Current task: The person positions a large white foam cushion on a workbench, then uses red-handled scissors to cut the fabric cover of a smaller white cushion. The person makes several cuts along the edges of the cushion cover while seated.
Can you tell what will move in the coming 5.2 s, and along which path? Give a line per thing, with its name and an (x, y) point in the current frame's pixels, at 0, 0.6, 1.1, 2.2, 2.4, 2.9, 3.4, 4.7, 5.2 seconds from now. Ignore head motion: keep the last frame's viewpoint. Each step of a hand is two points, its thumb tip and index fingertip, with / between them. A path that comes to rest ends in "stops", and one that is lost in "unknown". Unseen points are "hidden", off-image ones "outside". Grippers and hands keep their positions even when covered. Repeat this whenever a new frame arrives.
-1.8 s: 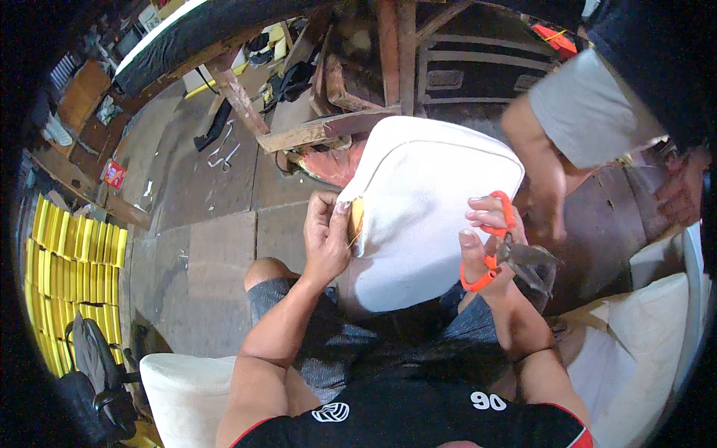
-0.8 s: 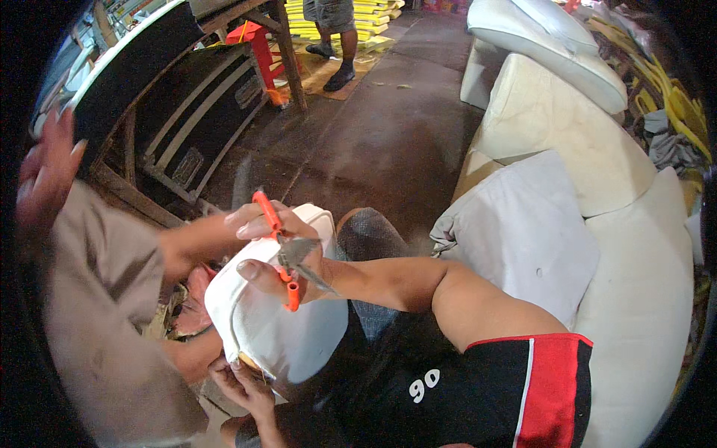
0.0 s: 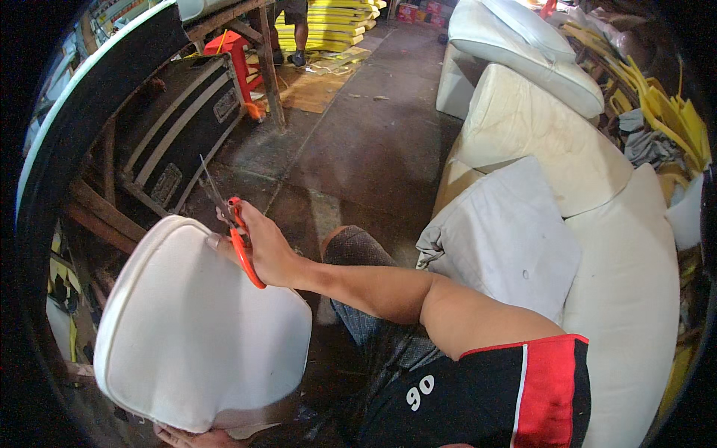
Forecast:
small white seat cushion: (199, 330) (203, 323) (188, 297) (198, 325) (195, 329) (188, 325) (194, 326) (202, 328) (209, 320)
red-handled scissors: (233, 222) (228, 228) (281, 209) (264, 219) (265, 228) (258, 231) (262, 234) (263, 217) (274, 215)
left hand: (174, 418)/(153, 413) (140, 404)/(142, 391) (160, 387)/(151, 373) (159, 397)/(160, 392) (155, 398)/(149, 386) (153, 399)/(148, 381) (158, 399)/(156, 386) (153, 393)/(154, 390) (158, 381)/(164, 381)
right hand: (215, 243)/(230, 219) (211, 266)/(220, 232) (247, 218)/(251, 209) (240, 229)/(244, 224) (241, 237)/(245, 229) (232, 251)/(238, 229) (239, 245)/(247, 228) (243, 229)/(248, 219) (248, 220)/(252, 205)

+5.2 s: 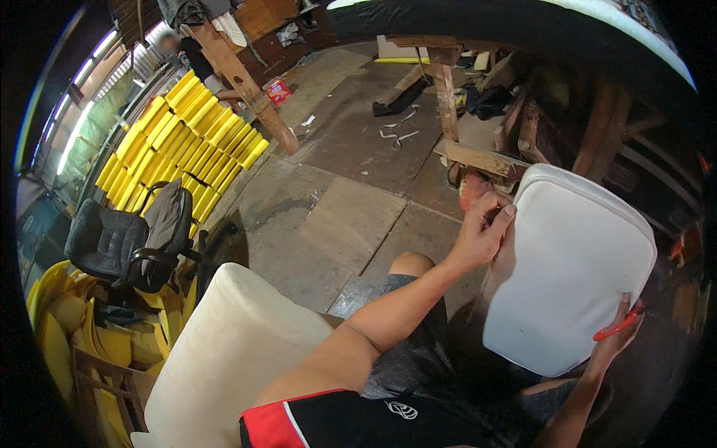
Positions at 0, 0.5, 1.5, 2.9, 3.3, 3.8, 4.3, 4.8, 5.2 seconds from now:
small white seat cushion: (566, 269) (577, 267) (584, 254) (563, 273) (560, 273) (566, 278) (567, 278) (574, 277) (574, 277)
red-handled scissors: (630, 318) (645, 327) (644, 328) (630, 315) (630, 313) (631, 319) (565, 319) (525, 325) (527, 323)
left hand: (512, 210)/(511, 216) (525, 236)/(523, 222) (529, 236)/(518, 236) (519, 233)/(515, 238) (514, 229)/(513, 237) (532, 270)/(532, 238) (531, 260)/(528, 237) (532, 270)/(535, 243) (530, 275)/(537, 244)
right hand: (630, 298)/(635, 294) (637, 318)/(650, 301) (633, 318)/(651, 301) (630, 295)/(626, 293) (629, 294)/(623, 293) (632, 299)/(625, 298) (563, 317)/(545, 316) (526, 327)/(495, 344) (526, 327)/(498, 346)

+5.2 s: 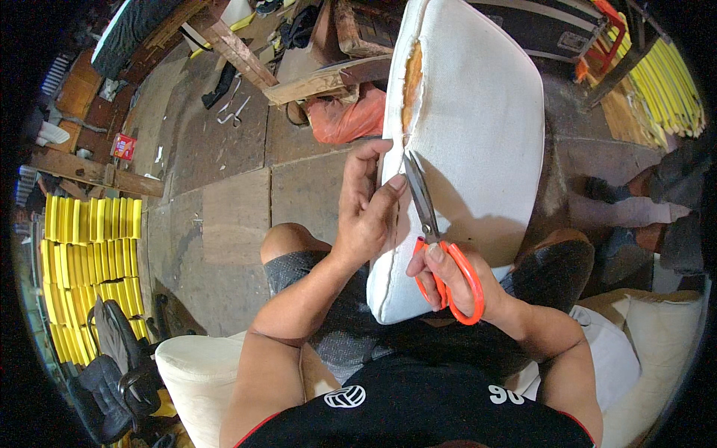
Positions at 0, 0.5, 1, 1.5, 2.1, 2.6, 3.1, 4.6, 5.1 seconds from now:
small white seat cushion: (462, 155) (464, 155) (464, 156) (461, 157) (462, 164) (461, 169) (460, 146) (461, 134) (444, 137)
red-handled scissors: (432, 239) (435, 239) (437, 237) (438, 233) (420, 232) (488, 166) (578, 159) (580, 158) (562, 156)
left hand: (401, 182)/(387, 143) (406, 185)/(393, 147) (407, 185)/(394, 149) (403, 187)/(391, 151) (386, 178)/(378, 149) (398, 167)/(382, 147) (365, 163)/(352, 138) (355, 146)/(356, 149) (328, 140)/(332, 138)
right hand: (430, 247)/(416, 278) (420, 255)/(422, 274) (423, 255)/(424, 264) (417, 255)/(421, 257) (402, 243)/(426, 253) (466, 171)/(476, 170) (574, 140)/(566, 140) (575, 137)/(561, 135) (555, 135)/(542, 134)

